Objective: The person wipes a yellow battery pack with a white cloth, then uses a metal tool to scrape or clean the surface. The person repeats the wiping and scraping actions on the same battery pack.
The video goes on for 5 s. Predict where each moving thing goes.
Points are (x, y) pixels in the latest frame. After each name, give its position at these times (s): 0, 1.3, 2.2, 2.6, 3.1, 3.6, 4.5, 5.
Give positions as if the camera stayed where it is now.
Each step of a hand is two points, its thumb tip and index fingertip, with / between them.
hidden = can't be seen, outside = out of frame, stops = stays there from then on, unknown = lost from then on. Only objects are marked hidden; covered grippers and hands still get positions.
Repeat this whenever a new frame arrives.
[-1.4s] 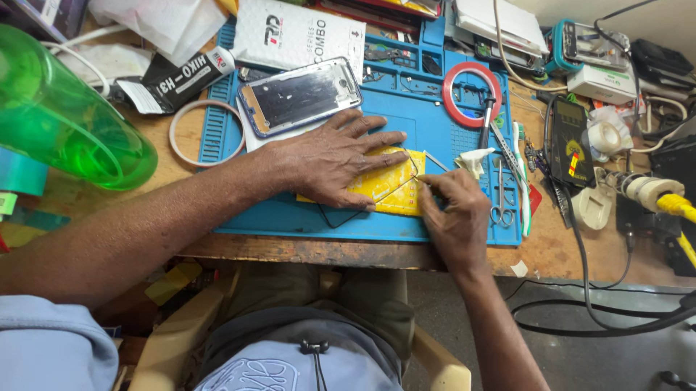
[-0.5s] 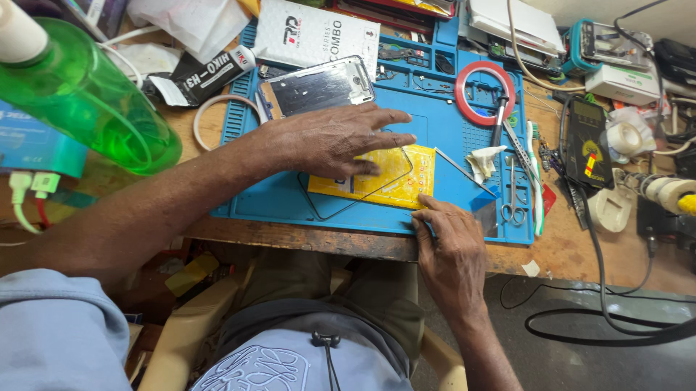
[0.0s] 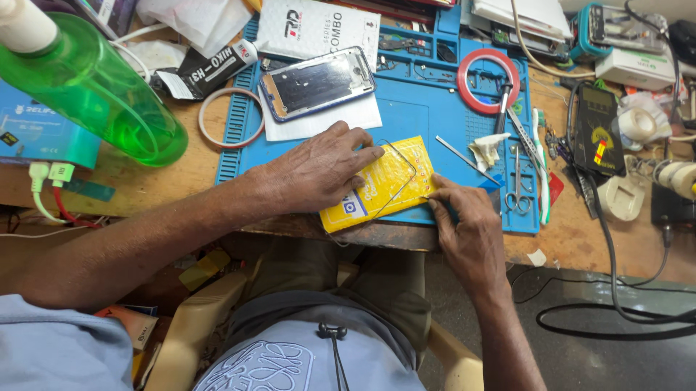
yellow flat battery pack: (378, 185) (389, 162) stops
thin black phone bezel frame: (364, 190) (378, 159) stops
small metal scraping blade: hidden (432, 168) (411, 179) (415, 178) (416, 175) (413, 174) (401, 189) (428, 161)
left hand: (357, 185)/(380, 149) (383, 198)/(423, 156) (383, 198)/(425, 147) (384, 199)/(424, 147) (385, 200)/(425, 148) (381, 196)/(422, 145) (376, 203)/(421, 146) (379, 206)/(424, 148)
right hand: (432, 202)/(435, 194) (439, 173)/(441, 163) (411, 178)/(415, 169) (416, 178)/(419, 173) (414, 171)/(417, 169) (414, 179)/(419, 179) (403, 193)/(406, 190) (416, 172)/(421, 173)

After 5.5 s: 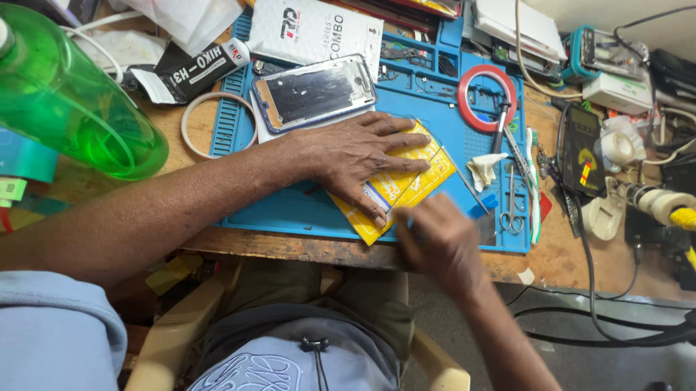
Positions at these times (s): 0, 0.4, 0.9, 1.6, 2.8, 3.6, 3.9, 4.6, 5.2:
small crumpled white cloth: (485, 169) (485, 169) (485, 169) (389, 205) (463, 179) (406, 183) (407, 191) (386, 199) (470, 159)
small metal scraping blade: (400, 215) (449, 201) hidden hidden hidden hidden hidden hidden hidden
left hand: (377, 225)/(426, 164) (377, 227)/(423, 160) (376, 228)/(418, 154) (377, 219)/(420, 166) (374, 220)/(422, 161) (372, 253)/(385, 213) (368, 253)/(383, 211) (367, 247)/(388, 204) (360, 235)/(365, 215)
right hand: (398, 206)/(399, 199) (452, 210)/(453, 200) (502, 176)/(508, 171) (411, 207)/(399, 198) (461, 189)/(458, 177) (418, 192)/(406, 183) (422, 185)/(412, 175) (407, 194)/(399, 181) (477, 167)/(477, 153)

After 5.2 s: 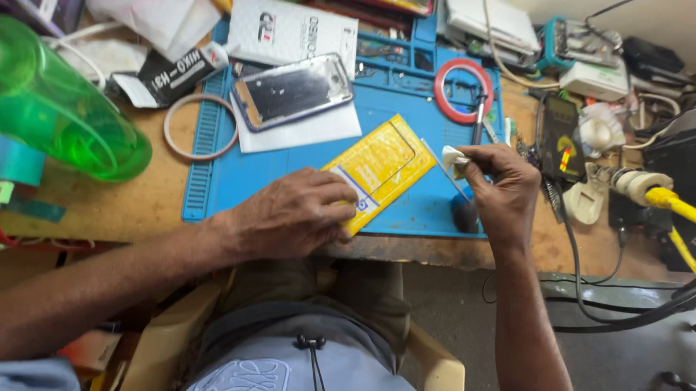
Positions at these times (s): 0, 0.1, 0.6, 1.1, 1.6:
small crumpled white cloth: (455, 161) (448, 168) (427, 175) (406, 181) (454, 182)
left hand: (345, 239)/(350, 219) (345, 230)/(354, 212) (347, 226)/(367, 208) (343, 235)/(363, 215) (394, 217)/(416, 160)
right hand: (461, 169)/(461, 155) (455, 174)/(454, 161) (401, 196)/(390, 183) (419, 188)/(413, 176) (462, 188)/(465, 175)

